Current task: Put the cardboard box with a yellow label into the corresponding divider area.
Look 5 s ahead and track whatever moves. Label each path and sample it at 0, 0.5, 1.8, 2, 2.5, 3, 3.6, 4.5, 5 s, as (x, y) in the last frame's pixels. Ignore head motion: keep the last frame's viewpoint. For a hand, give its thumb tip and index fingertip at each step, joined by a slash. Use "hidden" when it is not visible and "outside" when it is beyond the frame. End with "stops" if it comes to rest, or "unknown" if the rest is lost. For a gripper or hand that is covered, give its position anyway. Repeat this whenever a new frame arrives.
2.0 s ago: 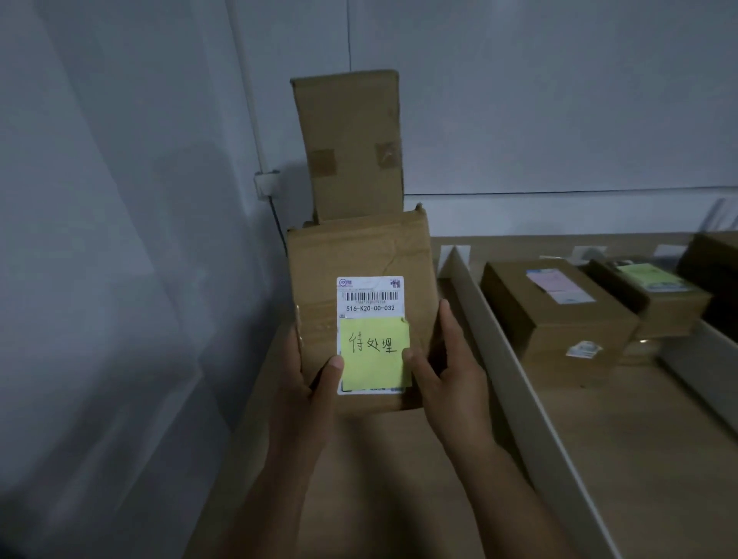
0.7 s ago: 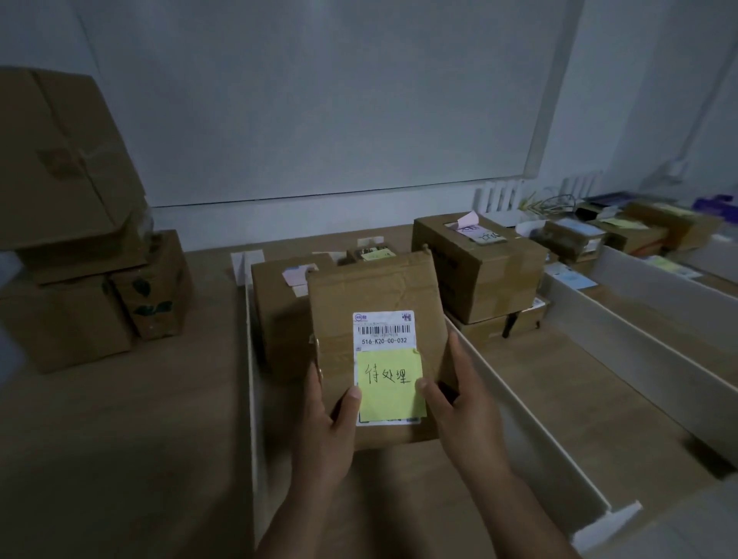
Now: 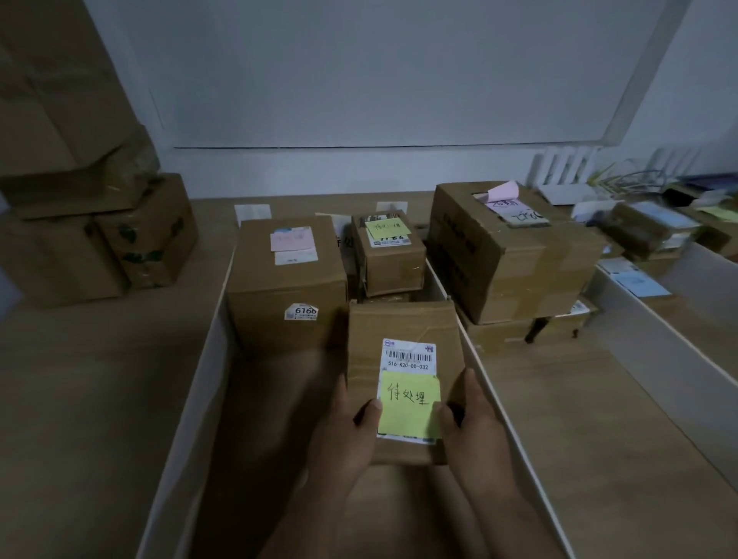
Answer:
cardboard box with yellow note and white barcode label: (406, 380) (401, 353) stops
large cardboard box with pink note and white tape strip: (55, 86) (55, 86) (55, 86) (55, 86) (55, 86) (55, 86) (55, 86) outside outside
left hand: (378, 400)/(359, 372) (379, 352)/(349, 338) (141, 381)/(118, 350) outside outside outside outside outside outside
right hand: (439, 405)/(470, 365) (434, 354)/(449, 338) (248, 369)/(266, 318) outside/(21, 316) outside outside outside/(7, 36) outside outside

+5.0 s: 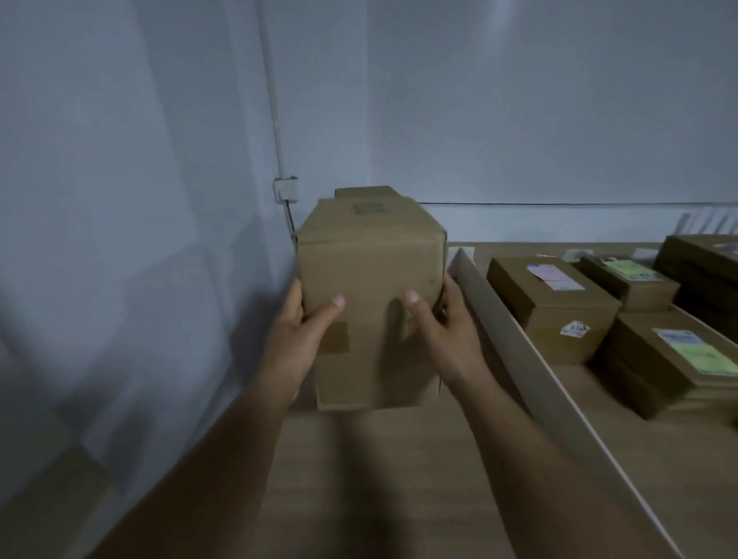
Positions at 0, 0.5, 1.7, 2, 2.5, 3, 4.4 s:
large cardboard box with pink note and white tape strip: (372, 302) (378, 377) (396, 372) (390, 377) (396, 394) (390, 347) outside
left hand: (348, 298)/(329, 267) (312, 363)/(324, 354) (346, 372)/(314, 347) (334, 382)/(307, 369) (332, 376)/(327, 379) (333, 364)/(328, 343) outside
right hand: (406, 291)/(427, 264) (435, 363)/(428, 360) (460, 368)/(471, 372) (453, 385)/(458, 379) (455, 374)/(471, 380) (458, 356)/(470, 339) outside

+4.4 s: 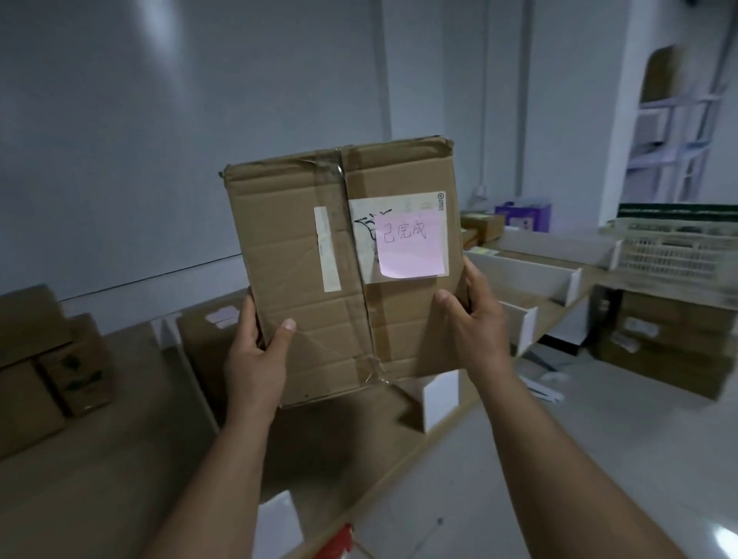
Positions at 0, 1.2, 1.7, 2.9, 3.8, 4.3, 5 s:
large cardboard box with pink note and white tape strip: (348, 271) (524, 202) (525, 226) (495, 273) (489, 266) (502, 265) (502, 265)
left hand: (289, 317)/(250, 284) (499, 223)/(474, 210) (515, 239)/(493, 231) (481, 273)/(468, 279) (474, 265)/(460, 268) (504, 254)/(483, 254) (521, 279)/(493, 278)
right hand: (441, 290)/(461, 249) (575, 205)/(584, 186) (554, 223)/(551, 209) (514, 255)/(509, 255) (504, 247)/(500, 246) (521, 240)/(510, 237) (526, 253)/(507, 240)

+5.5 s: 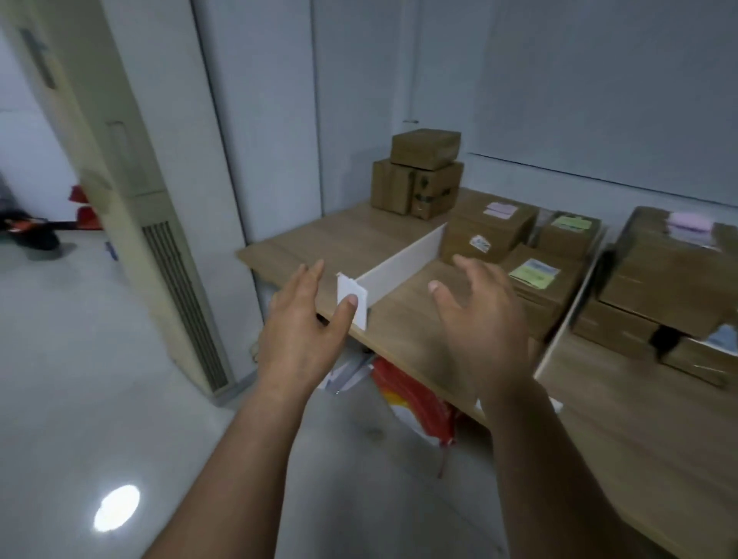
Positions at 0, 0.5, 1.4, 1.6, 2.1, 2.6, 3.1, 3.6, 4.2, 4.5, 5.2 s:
flat cardboard box with slanted yellow note and blue-white label: (426, 148) (426, 148) (426, 148) (426, 148) (426, 148) (426, 148) (425, 148) (403, 146) (348, 212) (348, 224) (361, 200)
left hand: (353, 293)/(320, 254) (243, 239)/(216, 210) (280, 168)/(270, 152) (292, 152)/(288, 136) (334, 128)/(334, 115) (387, 125)/(382, 117) (405, 133)/(403, 138) (376, 138)/(376, 134) (318, 206)/(320, 201) (320, 209)/(320, 213) (340, 165)/(341, 171)
right hand: (437, 276)/(458, 246) (298, 228)/(315, 208) (305, 160)/(317, 154) (314, 149)/(329, 140) (353, 128)/(366, 127) (403, 129)/(430, 121) (432, 137)/(441, 146) (404, 143)/(411, 146) (342, 213)/(351, 213) (349, 223)/(359, 232) (368, 204)/(378, 198)

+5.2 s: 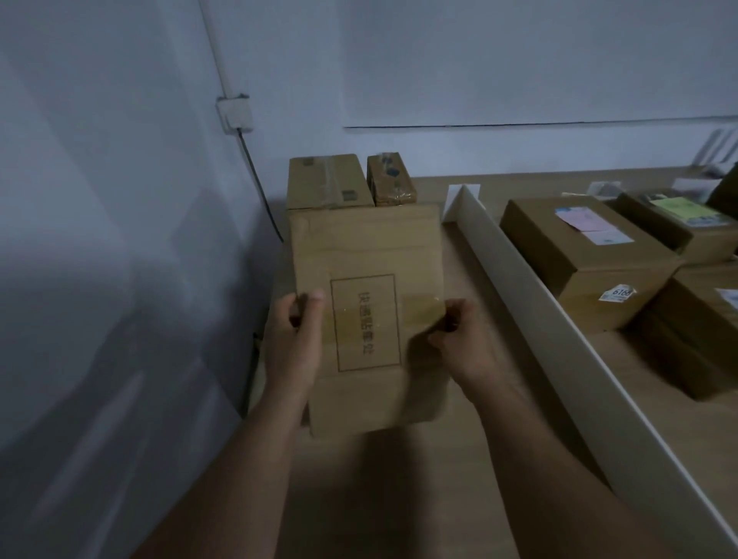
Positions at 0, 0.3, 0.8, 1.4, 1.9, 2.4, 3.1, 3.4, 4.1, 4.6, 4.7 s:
flat cardboard box with slanted yellow note and blue-white label: (369, 320) (377, 307) (387, 321) (378, 412) (376, 403) (371, 414) (384, 433) (381, 427) (380, 433) (383, 435) (377, 435)
left hand: (322, 288)/(318, 297) (299, 284)/(297, 286) (302, 348)/(318, 350) (335, 492)/(337, 469) (318, 462)/(318, 427) (306, 434)/(230, 448) (334, 423)/(282, 397) (302, 414)/(255, 384) (324, 431)/(290, 398) (322, 435)/(328, 437) (318, 442)/(325, 426)
right hand: (428, 337)/(436, 311) (418, 319)/(435, 301) (483, 333)/(468, 332) (473, 439)/(444, 450) (433, 441)/(445, 439) (429, 423)/(476, 408) (481, 409)/(531, 386) (486, 423)/(536, 419) (468, 430)/(520, 402) (460, 444)/(458, 448) (450, 447)/(446, 453)

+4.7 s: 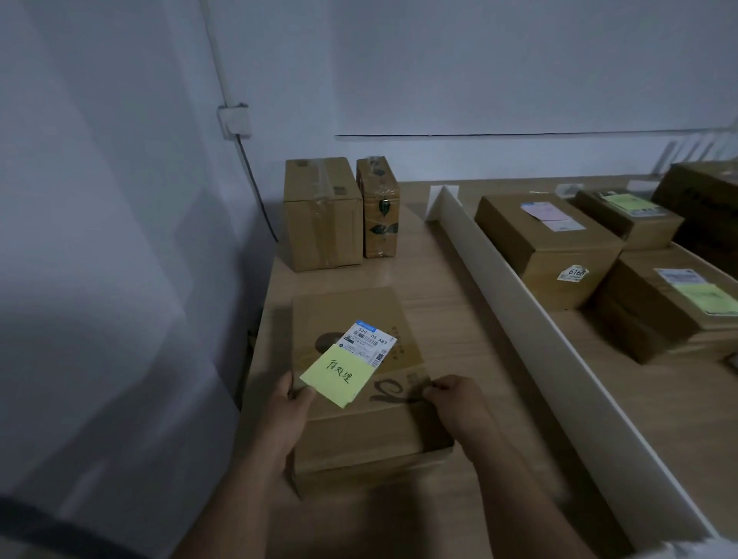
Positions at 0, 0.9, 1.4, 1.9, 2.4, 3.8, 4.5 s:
flat cardboard box with slanted yellow note and blue-white label: (363, 390) (423, 247) (558, 233) (592, 278) (585, 322) (554, 351) (560, 335)
left hand: (312, 387)/(318, 375) (401, 308)/(389, 265) (645, 292)/(624, 247) (708, 323)/(680, 283) (689, 375)/(668, 348) (613, 358)/(572, 344) (584, 325)/(554, 305)
right hand: (425, 391)/(422, 398) (544, 307)/(547, 270) outside outside outside (707, 358)/(691, 346) (675, 305)/(662, 287)

